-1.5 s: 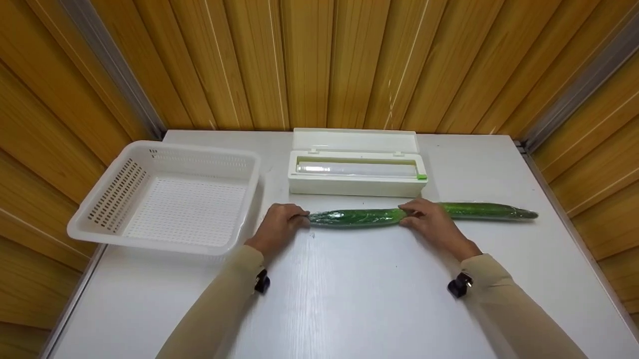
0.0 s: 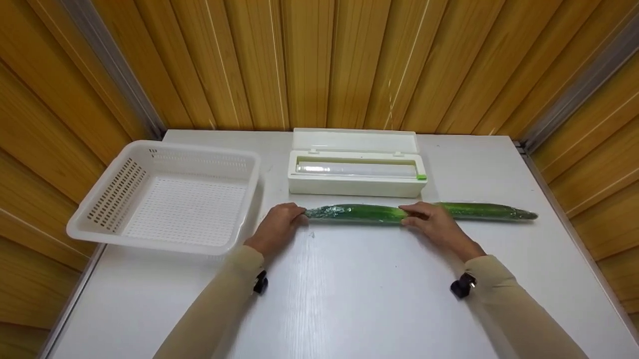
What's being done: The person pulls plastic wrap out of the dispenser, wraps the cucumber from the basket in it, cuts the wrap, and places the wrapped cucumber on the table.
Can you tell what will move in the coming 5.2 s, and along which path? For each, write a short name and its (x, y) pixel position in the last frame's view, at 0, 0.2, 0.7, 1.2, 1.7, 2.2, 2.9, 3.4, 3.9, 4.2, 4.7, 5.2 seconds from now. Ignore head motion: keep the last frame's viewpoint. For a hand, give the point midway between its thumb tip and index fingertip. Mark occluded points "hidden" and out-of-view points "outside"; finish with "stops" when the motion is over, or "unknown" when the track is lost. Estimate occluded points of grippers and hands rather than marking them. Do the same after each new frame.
left hand: (313, 219) (314, 221) (309, 222) (312, 219) (310, 220) (313, 225) (310, 225) stops

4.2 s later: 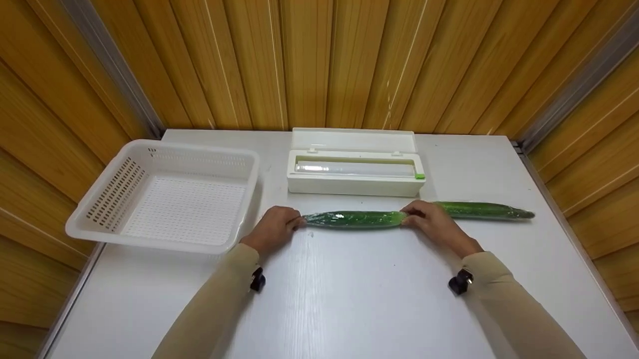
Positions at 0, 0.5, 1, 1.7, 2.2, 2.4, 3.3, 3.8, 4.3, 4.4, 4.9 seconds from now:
plastic-wrapped green cucumber: (354, 219) (356, 220) (357, 221) (357, 220) (354, 218) (355, 218) (354, 218) (358, 220) (373, 223) (378, 223) (396, 225)
left hand: (305, 229) (308, 229) (309, 229) (312, 223) (310, 223) (310, 222) (310, 220) (316, 223) (330, 226) (335, 227) (354, 231)
right hand: (408, 220) (408, 221) (406, 224) (408, 224) (406, 226) (407, 228) (403, 227) (408, 229) (423, 231) (428, 231) (448, 230)

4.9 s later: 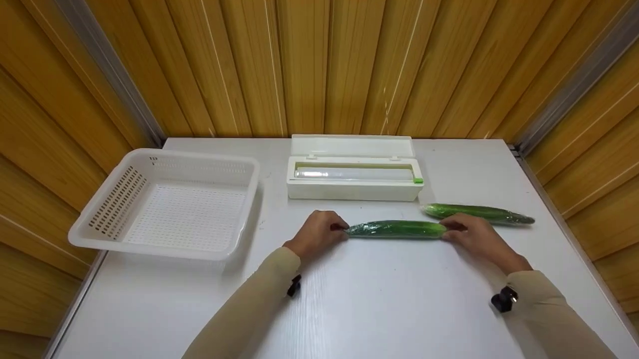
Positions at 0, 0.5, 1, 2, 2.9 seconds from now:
plastic-wrapped green cucumber: (395, 229) (416, 231) (434, 231) (469, 232) (483, 232)
left hand: (353, 236) (372, 239) (389, 237) (424, 237) (436, 237)
right hand: (447, 233) (466, 233) (484, 235) (521, 239) (537, 238)

